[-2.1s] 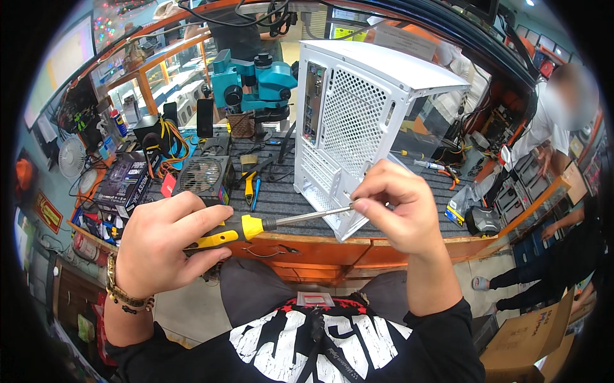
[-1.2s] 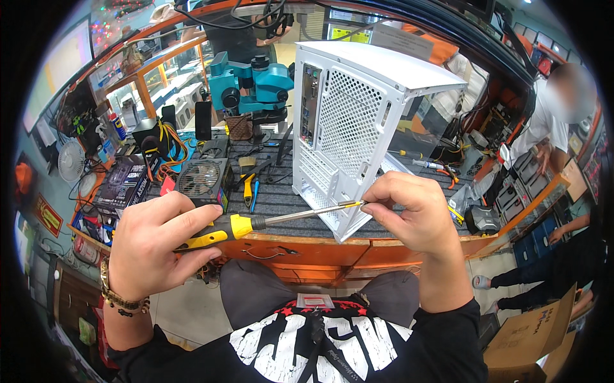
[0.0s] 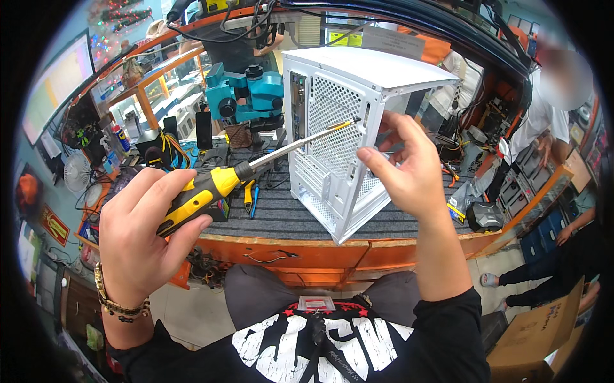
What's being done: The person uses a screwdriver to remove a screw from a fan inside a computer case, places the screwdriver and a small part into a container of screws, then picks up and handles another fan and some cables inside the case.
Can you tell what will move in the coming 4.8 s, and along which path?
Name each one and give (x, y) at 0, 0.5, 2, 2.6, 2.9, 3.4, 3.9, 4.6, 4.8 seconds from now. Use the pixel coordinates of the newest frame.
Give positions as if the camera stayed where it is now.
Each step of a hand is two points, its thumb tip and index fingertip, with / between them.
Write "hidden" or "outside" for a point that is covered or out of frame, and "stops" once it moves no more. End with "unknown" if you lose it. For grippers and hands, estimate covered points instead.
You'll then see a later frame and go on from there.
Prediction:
yellow and black screwdriver: (235, 174) (249, 177) (260, 177) (263, 178) (263, 175) (262, 168) (364, 244) (452, 216) (453, 216)
left hand: (201, 221)/(190, 174) (206, 224)/(196, 177) (209, 230)/(194, 192) (213, 232)/(198, 191) (211, 228)/(198, 187) (205, 218)/(193, 174) (334, 277)/(321, 241) (251, 113)/(263, 100) (234, 82)/(245, 69)
right hand: (364, 149)/(378, 121) (353, 142)/(367, 128) (354, 143)/(371, 135) (354, 143)/(371, 135) (354, 141)/(370, 132) (354, 144)/(371, 134) (354, 272)/(342, 229) (443, 214)/(454, 217) (431, 194)/(442, 189)

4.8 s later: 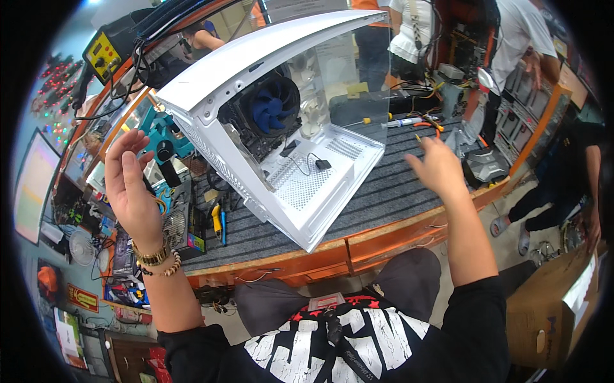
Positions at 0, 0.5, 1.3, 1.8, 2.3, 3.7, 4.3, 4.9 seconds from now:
white computer case: (283, 129) (275, 124) (273, 129) (276, 132) (296, 126) (276, 138) (355, 137) (387, 127)
left hand: (123, 153)/(133, 131) (112, 112)/(130, 96) (148, 78)/(183, 72) (192, 82)/(208, 80) (212, 73)/(226, 71) (149, 168)/(155, 165) (170, 194)/(176, 195) (243, 64)/(259, 78)
right hand: (409, 161)/(422, 150) (321, 169)/(323, 157) (236, 75)/(232, 62) (223, 86)/(221, 72) (256, 91)/(251, 78) (270, 192)/(278, 197) (420, 176)/(398, 184) (476, 189)/(453, 166)

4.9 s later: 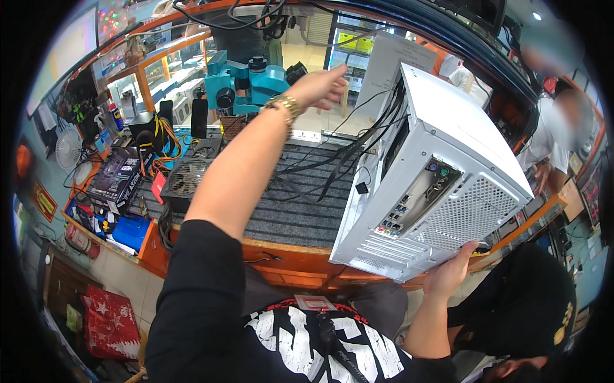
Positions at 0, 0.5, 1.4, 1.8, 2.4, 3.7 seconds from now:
white computer case: (427, 177) (427, 175) (390, 151) (376, 142) stops
thin black fan cable with connector: (363, 182) (363, 182) (363, 182) (363, 182) hidden (425, 150)
bundle of black case cables: (345, 153) (345, 153) (345, 153) (345, 153) (369, 171) (415, 234)
left hand: (344, 70)/(342, 88) (386, 56)/(389, 80) (296, 74)/(301, 70) (310, 94)/(309, 74) (289, 239)/(282, 211) (293, 282)/(281, 265)
right hand: (476, 244)/(460, 225) (474, 248)/(460, 231) (465, 171)/(452, 167) (450, 141)/(439, 139) (478, 226)/(462, 235) (415, 177)/(413, 166)

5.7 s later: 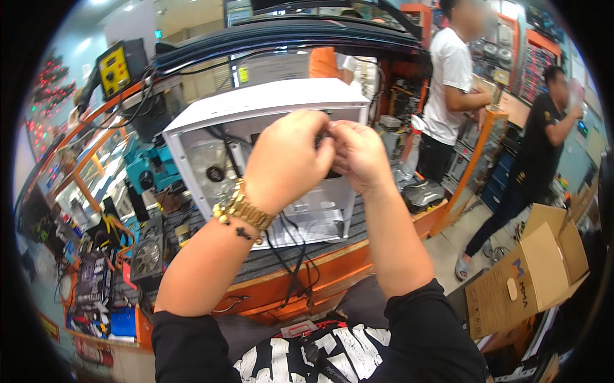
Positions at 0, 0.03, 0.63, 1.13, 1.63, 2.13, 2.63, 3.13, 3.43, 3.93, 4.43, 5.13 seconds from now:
thin black fan cable with connector: (326, 136) (326, 134) (325, 139) (321, 126) (290, 153) (310, 142) (303, 134) (283, 126) (276, 131) (265, 156) (258, 163) (283, 170)
bundle of black case cables: (283, 239) (283, 239) (283, 239) (283, 239) (283, 239) (283, 239) (262, 225) (277, 225) (287, 225) (278, 227) (274, 234) (285, 208)
left hand: (325, 141)/(326, 128) (318, 138)/(323, 126) (318, 132)/(321, 123) (313, 131)/(305, 132) (247, 178)/(262, 198) (273, 204)/(272, 208) (285, 149)/(273, 153) (252, 148)/(242, 151) (242, 156)/(235, 153) (238, 177)/(231, 163) (236, 200)/(232, 204) (224, 242)/(206, 226)
right hand: (331, 122)/(327, 131) (330, 123)/(326, 132) (333, 121)/(339, 135) (331, 119)/(330, 128) (325, 118)/(321, 127) (300, 147)/(297, 157) (262, 188)/(256, 191) (284, 250)/(276, 245) (306, 236)/(307, 219) (273, 239)/(269, 232) (263, 254)/(263, 240) (312, 236)/(315, 212)

